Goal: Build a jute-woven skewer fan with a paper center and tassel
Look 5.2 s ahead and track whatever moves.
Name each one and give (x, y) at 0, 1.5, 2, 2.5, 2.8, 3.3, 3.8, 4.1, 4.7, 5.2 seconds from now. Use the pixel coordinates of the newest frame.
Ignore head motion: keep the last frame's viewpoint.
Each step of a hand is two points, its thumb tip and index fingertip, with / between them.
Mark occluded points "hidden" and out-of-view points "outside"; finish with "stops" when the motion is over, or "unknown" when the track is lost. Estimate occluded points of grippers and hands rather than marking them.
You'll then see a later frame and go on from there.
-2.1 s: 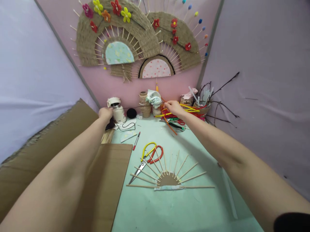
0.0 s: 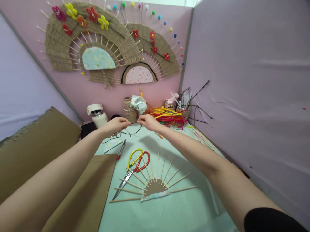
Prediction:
scissors with yellow and red handles: (132, 169) (133, 171) (139, 151) (147, 138) (151, 131) (140, 147) (139, 146) (137, 142) (145, 136) (155, 139)
long black cord: (127, 131) (124, 140) (124, 139) (124, 138) (124, 139) (116, 137) (116, 137) (118, 137) (118, 141) (118, 141)
short black cord piece: hidden hidden hidden hidden hidden hidden hidden hidden (115, 141) (109, 170)
left hand: (132, 125)/(131, 126) (123, 144)/(122, 144) (122, 144)/(120, 144) (121, 141)/(119, 141) (119, 136)/(118, 137) (119, 130)/(119, 129) (118, 129)/(118, 129) (121, 128)/(121, 129) (120, 136)/(120, 136) (112, 169)/(112, 169)
right hand: (138, 122)/(137, 123) (145, 153)/(142, 155) (151, 142)/(149, 143) (156, 139)/(153, 136) (154, 137)/(154, 134) (137, 137)/(139, 155) (137, 131)/(137, 155) (137, 128)/(134, 150) (135, 134)/(144, 141) (160, 140)/(158, 139)

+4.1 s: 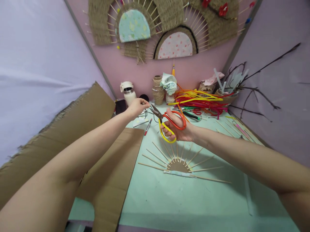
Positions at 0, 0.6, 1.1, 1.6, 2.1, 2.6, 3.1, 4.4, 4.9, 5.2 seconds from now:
scissors with yellow and red handles: (166, 121) (173, 116) (181, 122) (174, 126) (172, 130) (168, 132) (165, 139) (163, 147) stops
short black cord piece: hidden (144, 117) (138, 140) (149, 161) (166, 192) (165, 186) (163, 180) (166, 198) (165, 199) (183, 185)
jute tassel: hidden hidden hidden hidden (154, 204) (153, 196) hidden (142, 210) (152, 220) (158, 209)
skewer fan with cardboard center: (178, 165) (178, 165) (178, 165) (178, 165) (178, 165) (179, 165) (179, 163) (181, 170) (179, 174) (179, 174)
left hand: (149, 105)/(149, 107) (148, 112)/(147, 113) (140, 139)/(140, 140) outside (167, 170)/(162, 173) (168, 163)/(161, 170) (167, 159)/(162, 164) (163, 172)/(163, 181) (156, 185)/(164, 186) (157, 181)/(165, 180)
right hand: (168, 106)/(163, 127) (164, 112)/(171, 121) (187, 123)/(185, 123) (181, 126)/(176, 124) (179, 128)/(173, 127) (176, 128)/(169, 128) (170, 129)/(163, 130) (169, 129)/(162, 129) (170, 201)/(170, 207) (189, 183)/(188, 189)

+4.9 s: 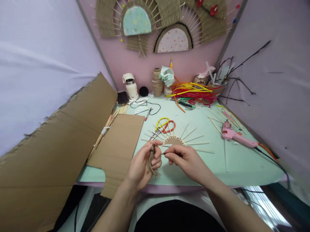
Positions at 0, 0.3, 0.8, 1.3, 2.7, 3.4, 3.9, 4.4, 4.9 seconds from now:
short black cord piece: (161, 153) (175, 145) (172, 146) (173, 149) (168, 152) (175, 153) (177, 155) (173, 149) (175, 153)
jute tassel: (152, 164) (156, 164) (168, 171) hidden (164, 164) hidden hidden hidden hidden
left hand: (155, 143)/(161, 144) (156, 146)/(162, 146) (171, 158)/(167, 144) (171, 156)/(170, 150) (164, 144)/(162, 148) (169, 149)/(171, 151) (174, 156)/(173, 161) (170, 151)/(169, 154) (171, 152)/(169, 153)
right hand: (165, 155)/(165, 159) (179, 143)/(179, 148) (178, 145)/(176, 149) (179, 147)/(178, 150) (174, 156)/(170, 142) (179, 149)/(180, 153) (184, 145)/(182, 143) (175, 160)/(176, 143) (173, 158)/(171, 148)

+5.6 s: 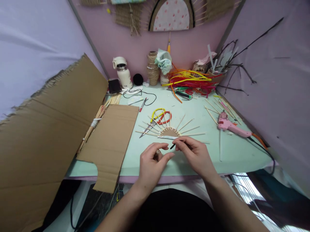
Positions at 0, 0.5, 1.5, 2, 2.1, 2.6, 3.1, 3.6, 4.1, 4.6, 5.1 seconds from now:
pink hot glue gun: (232, 126) (232, 126) (228, 123) (244, 129) (250, 132) (203, 160) (202, 158) (201, 158) (223, 142) (240, 130) (240, 130)
short black cord piece: (173, 146) (173, 145) (184, 146) (184, 146) (184, 146) (184, 146) (184, 146) (184, 146) (184, 146) (184, 146) (179, 147)
jute tassel: hidden (159, 154) (165, 151) (167, 154) (166, 154) (165, 151) (165, 152) (165, 152) (164, 156) (164, 156) (167, 158)
left hand: (171, 152)/(169, 147) (168, 147)/(170, 151) (169, 151)/(169, 151) (167, 148)/(169, 148) (166, 149)/(169, 147) (164, 149)/(168, 147) (165, 149)/(168, 147) (165, 150)/(168, 147) (164, 149)/(166, 147) (165, 149)/(165, 148) (168, 151)/(168, 150)
right hand: (175, 141)/(173, 145) (176, 140)/(176, 148) (227, 126)/(227, 122) unknown

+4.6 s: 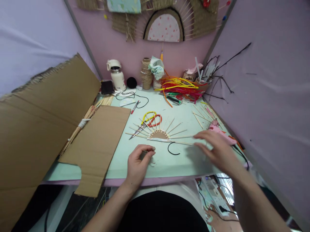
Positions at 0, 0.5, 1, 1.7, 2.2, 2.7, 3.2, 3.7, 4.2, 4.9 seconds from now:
short black cord piece: (170, 150) (165, 148) (162, 153) (155, 161) (152, 151) (155, 151) (154, 153) (153, 154) (152, 157) (152, 152)
jute tassel: (152, 158) (154, 159) (160, 163) (153, 155) (149, 150) (148, 147) (148, 156) (150, 150) (148, 153) (147, 155)
left hand: (153, 151)/(153, 150) (155, 152)/(156, 151) (162, 155)/(159, 154) (155, 149)/(150, 148) (151, 146)/(147, 146) (152, 147)/(146, 146) (152, 148)/(145, 146) (151, 151)/(148, 147) (152, 154)/(148, 150) (154, 150)/(146, 148)
right hand: (197, 142)/(195, 137) (170, 149)/(171, 154) (167, 149)/(166, 151) (157, 149)/(159, 150) (153, 152)/(153, 150) (155, 150)/(157, 148) (155, 153)/(154, 152) (157, 152)/(155, 154) (156, 155)/(155, 152) (156, 152)/(154, 150)

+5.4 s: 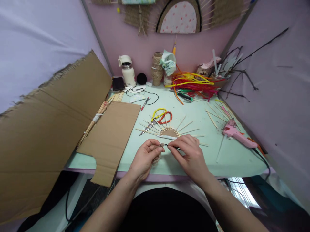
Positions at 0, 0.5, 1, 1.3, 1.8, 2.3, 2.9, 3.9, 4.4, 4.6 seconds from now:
short black cord piece: (167, 146) (167, 147) (167, 147) (168, 147) (168, 147) (167, 149) (168, 145) (169, 144) (171, 146) (174, 149)
jute tassel: (159, 153) (160, 153) (161, 150) (161, 149) (161, 150) (161, 150) (161, 153) (164, 162) (167, 163) (168, 166)
left hand: (166, 146)/(159, 145) (166, 147)/(161, 146) (165, 148)/(164, 146) (165, 148)/(164, 146) (165, 148)/(164, 146) (166, 150)/(165, 147) (165, 145)/(163, 146) (167, 150)/(166, 151) (168, 152)/(168, 152) (171, 156)/(172, 156)
right hand: (170, 145)/(168, 148) (169, 145)/(170, 150) (170, 146)/(170, 150) (168, 147)/(168, 147) (169, 146)/(169, 149) (169, 147)/(169, 151) (172, 147)/(171, 141) (176, 148)/(181, 134) (172, 154)/(175, 142) (172, 156)/(176, 142)

